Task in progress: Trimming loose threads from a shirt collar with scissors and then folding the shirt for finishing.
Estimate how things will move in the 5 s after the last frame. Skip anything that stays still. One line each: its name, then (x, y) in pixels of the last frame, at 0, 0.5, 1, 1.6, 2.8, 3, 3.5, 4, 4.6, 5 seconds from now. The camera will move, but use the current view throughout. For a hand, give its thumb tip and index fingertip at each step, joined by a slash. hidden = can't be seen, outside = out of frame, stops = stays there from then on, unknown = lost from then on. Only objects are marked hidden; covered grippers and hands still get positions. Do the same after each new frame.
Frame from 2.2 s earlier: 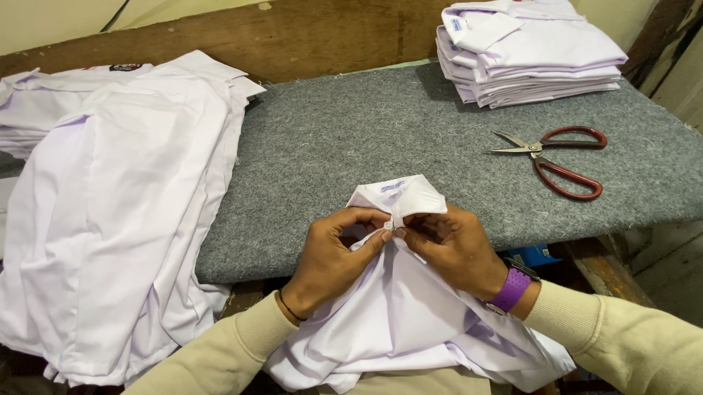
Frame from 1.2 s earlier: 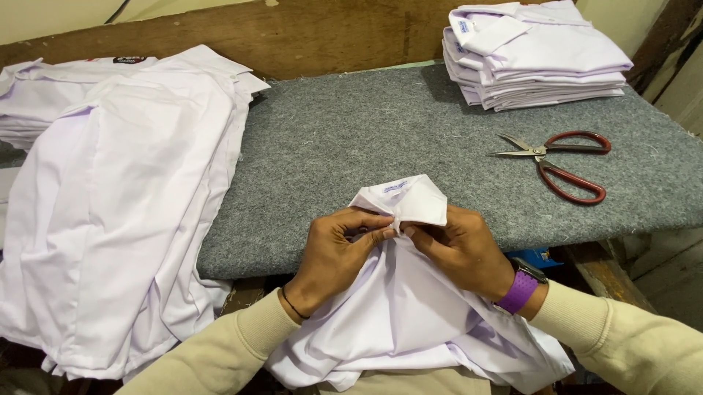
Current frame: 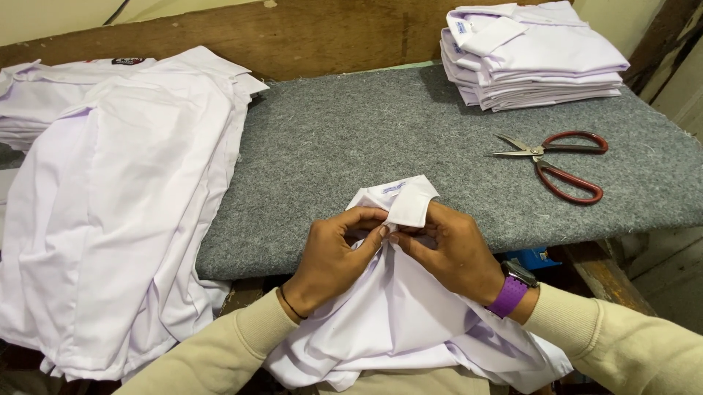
left hand: (385, 227)/(390, 217) (384, 229)/(393, 216) (385, 232)/(391, 213) (388, 227)/(391, 216) (385, 241)/(378, 234) (389, 235)/(383, 227) (384, 230)/(376, 219) (383, 227)/(374, 203) (375, 214)/(376, 201) (380, 257)/(404, 219)
right hand: (396, 237)/(400, 226) (396, 238)/(400, 224) (392, 233)/(398, 221) (391, 236)/(400, 223) (394, 227)/(396, 225) (394, 228)/(397, 225) (394, 245)/(400, 225) (388, 240)/(396, 224) (427, 212)/(394, 190) (426, 263)/(411, 254)

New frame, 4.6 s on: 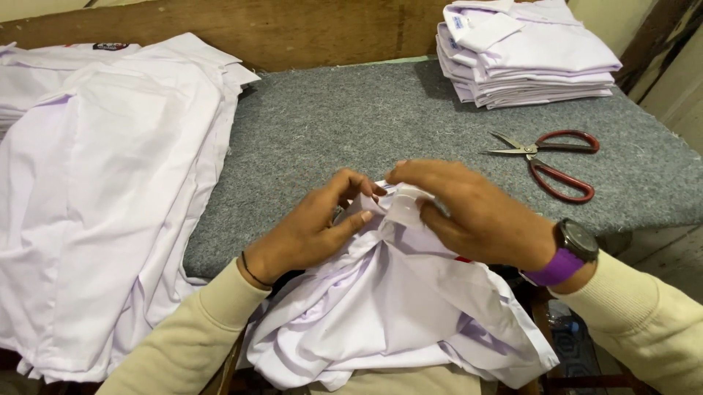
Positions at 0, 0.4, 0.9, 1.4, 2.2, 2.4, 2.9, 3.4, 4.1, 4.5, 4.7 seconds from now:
white short-sleeved uniform shirt with badge: (392, 298) (398, 313) (410, 332) (407, 332) (398, 339) (393, 345) (372, 333) (382, 326) (366, 326) stops
left hand: (370, 213)/(372, 199) (376, 257)/(400, 218) (395, 338)/(364, 322) (402, 315)/(361, 305) (395, 352)/(370, 326) (392, 319)/(367, 323) (389, 291)/(383, 265) (377, 277)/(384, 262) (361, 250)/(382, 247) (362, 249)/(392, 242) (383, 279)/(401, 229)
right hand: (423, 211)/(391, 188) (422, 263)/(406, 253) (442, 339)/(465, 316) (428, 332)/(435, 304) (411, 337)/(429, 336) (398, 357)/(422, 335) (376, 346)/(411, 344) (377, 366)/(397, 370) (369, 360)/(385, 353) (369, 364)/(394, 362) (365, 334)/(399, 327)

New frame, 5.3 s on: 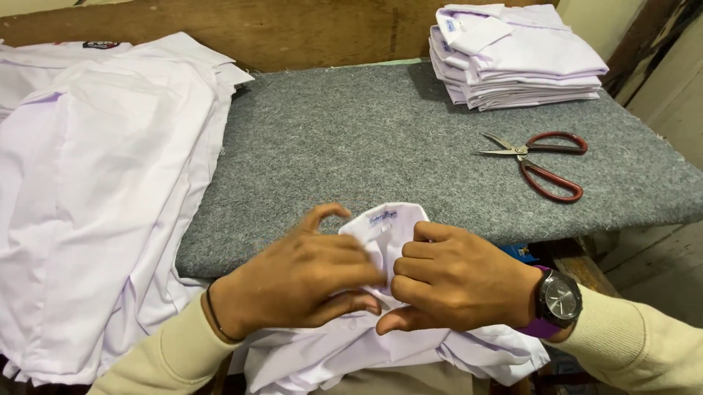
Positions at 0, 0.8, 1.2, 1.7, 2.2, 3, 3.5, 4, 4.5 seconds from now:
white short-sleeved uniform shirt with badge: (379, 335) (409, 330) (421, 330) (424, 323) (418, 313) (395, 325) (395, 324) (381, 328) (362, 324)
left hand: (380, 304)/(367, 289) (394, 323)/(369, 315) (395, 341)/(389, 320) (399, 346)/(376, 343) (397, 305)/(381, 301) (364, 248)/(350, 250) (340, 280)/(374, 242) (367, 293)/(368, 279) (362, 305)/(347, 294)
right hand: (379, 331)/(417, 294) (406, 256)/(425, 257) (412, 280)/(453, 269) (415, 274)/(449, 264) (424, 212)/(437, 207) (403, 254)/(433, 261) (419, 251)/(408, 242) (370, 291)/(392, 263) (373, 325)/(405, 318)

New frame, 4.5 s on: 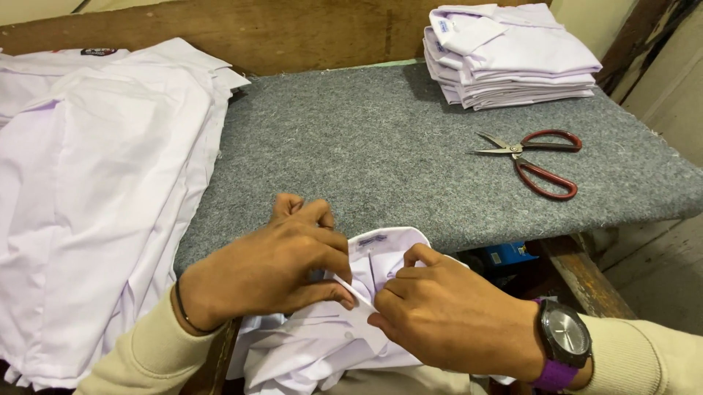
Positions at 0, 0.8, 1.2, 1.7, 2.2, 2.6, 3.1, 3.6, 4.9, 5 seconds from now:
white short-sleeved uniform shirt with badge: (357, 324) (358, 328) (350, 328) (358, 322) (366, 315) (372, 312) (386, 302) (386, 302) (385, 312) (383, 310)
left hand: (356, 305)/(341, 294) (356, 318)/(350, 297) (353, 308)/(337, 282) (349, 278)/(332, 247) (331, 229)/(318, 206) (320, 227)/(316, 217) (325, 207)/(318, 198) (321, 209)/(314, 191) (343, 238)/(340, 226) (341, 234)/(337, 226)
right hand: (368, 325)/(400, 317) (371, 345)/(412, 332) (368, 345)/(406, 340) (384, 335)/(416, 325) (390, 316)/(381, 251) (398, 294)/(433, 293) (418, 228)/(446, 242) (411, 231)/(396, 206) (397, 240)/(411, 239) (398, 240)/(411, 240)

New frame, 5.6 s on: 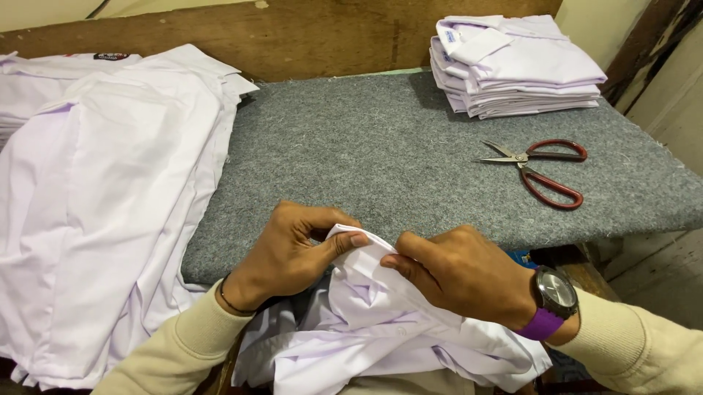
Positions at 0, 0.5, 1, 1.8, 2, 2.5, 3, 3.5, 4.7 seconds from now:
white short-sleeved uniform shirt with badge: (390, 324) (394, 320) (397, 304) (420, 270) (412, 244) (392, 208) (386, 213) (367, 227) (378, 217)
left hand: (368, 234)/(374, 236) (372, 270)/(373, 244) (341, 230)/(348, 215) (207, 289)/(182, 290) (152, 173)/(130, 175) (269, 132)/(253, 113) (268, 314)/(244, 306) (154, 196)/(165, 193) (326, 204)/(331, 189)
right hand: (392, 260)/(408, 263) (403, 243)/(412, 247) (406, 261)/(415, 266) (588, 206)/(617, 161) (613, 154)/(629, 105) (469, 105)/(486, 88) (525, 213)/(549, 221) (579, 111)/(581, 114) (499, 219)/(470, 209)

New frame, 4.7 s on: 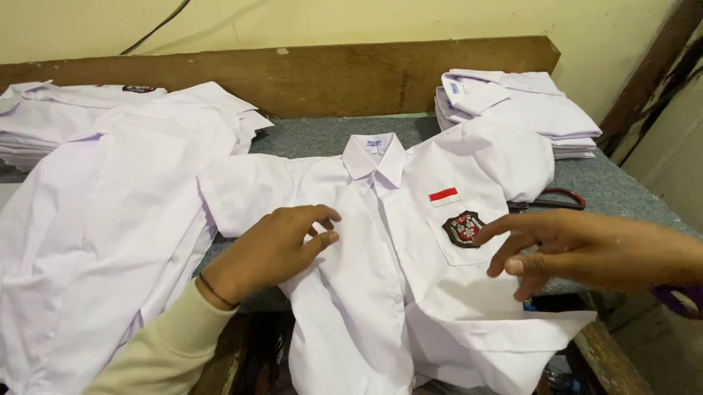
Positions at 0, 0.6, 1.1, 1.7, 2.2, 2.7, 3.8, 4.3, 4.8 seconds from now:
white short-sleeved uniform shirt with badge: (384, 252) (392, 250) (401, 260) (396, 253) (384, 249) (384, 251) (381, 249) (380, 250) (389, 248)
left hand: (336, 237)/(340, 223) (380, 276)/(391, 266) (383, 314)/(403, 289) (386, 310)/(396, 286) (421, 302)/(414, 302) (396, 310)/(393, 313) (237, 179)/(228, 153) outside (299, 335)/(328, 332)
right hand: (503, 262)/(474, 250) (517, 391)/(514, 349) (608, 285)/(634, 292) (472, 301)/(453, 290) (369, 173)/(376, 164) (366, 159)/(374, 154) (521, 140)/(545, 121) outside/(468, 351) (487, 317)/(466, 280)

